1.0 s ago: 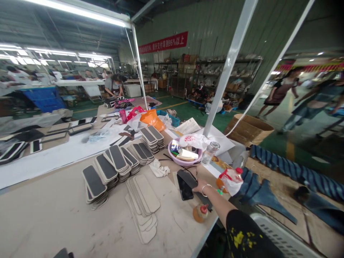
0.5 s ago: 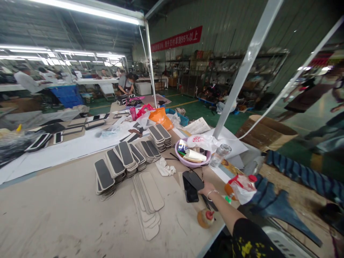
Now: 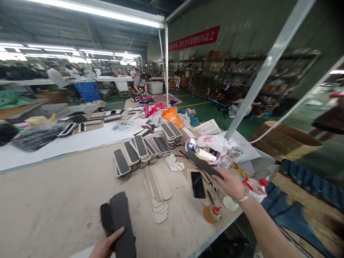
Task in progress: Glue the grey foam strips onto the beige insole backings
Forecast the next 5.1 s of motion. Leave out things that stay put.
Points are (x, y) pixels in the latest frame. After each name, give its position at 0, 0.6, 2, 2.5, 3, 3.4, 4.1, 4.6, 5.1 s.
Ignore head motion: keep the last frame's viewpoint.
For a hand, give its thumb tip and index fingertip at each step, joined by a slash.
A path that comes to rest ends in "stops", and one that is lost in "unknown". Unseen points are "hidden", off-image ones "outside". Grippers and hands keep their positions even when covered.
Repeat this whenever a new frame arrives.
glue bottle with red nozzle: (212, 214) (212, 214) (214, 214) (212, 213) (210, 212) (211, 211) (210, 213) (175, 229) (120, 246)
stack of grey foam strips: (120, 224) (145, 212) (152, 213) stops
grey foam strip with white speck: (204, 166) (162, 223) outside (147, 223) (181, 210) stops
grey foam strip: hidden hidden hidden hidden hidden (150, 209) (138, 218) (97, 247) (94, 254)
left hand: (126, 224)/(124, 222) (143, 213)/(143, 208) outside (139, 222)/(140, 230) (157, 209)/(144, 202) (157, 231)/(147, 222) (133, 232)/(134, 231) outside outside
right hand: (214, 177)/(210, 170) (153, 214)/(153, 208) (218, 215)/(218, 208) unknown

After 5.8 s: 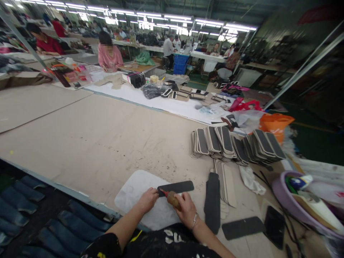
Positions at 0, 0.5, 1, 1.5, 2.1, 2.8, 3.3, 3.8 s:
glue bottle with red nozzle: (173, 200) (181, 199) (200, 197) (185, 201) (175, 205) (203, 200) (183, 201) (206, 198)
right hand: (178, 207)/(174, 195) (186, 207)/(181, 195) (202, 204)/(202, 194) (188, 207)/(188, 196) (178, 211)/(177, 200) (205, 208)/(206, 198) (187, 208)/(185, 196) (207, 203)/(208, 195)

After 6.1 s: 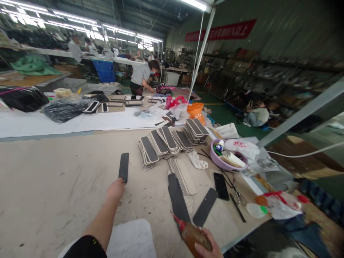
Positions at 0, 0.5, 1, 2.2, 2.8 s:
glue bottle with red nozzle: (193, 238) (209, 243) (226, 249) (160, 238) (134, 250)
grey foam strip: hidden hidden (177, 200) (133, 221) (133, 224)
left hand: (125, 182)/(124, 183) (179, 213)/(176, 208) (178, 213)/(178, 211) outside/(121, 254) outside

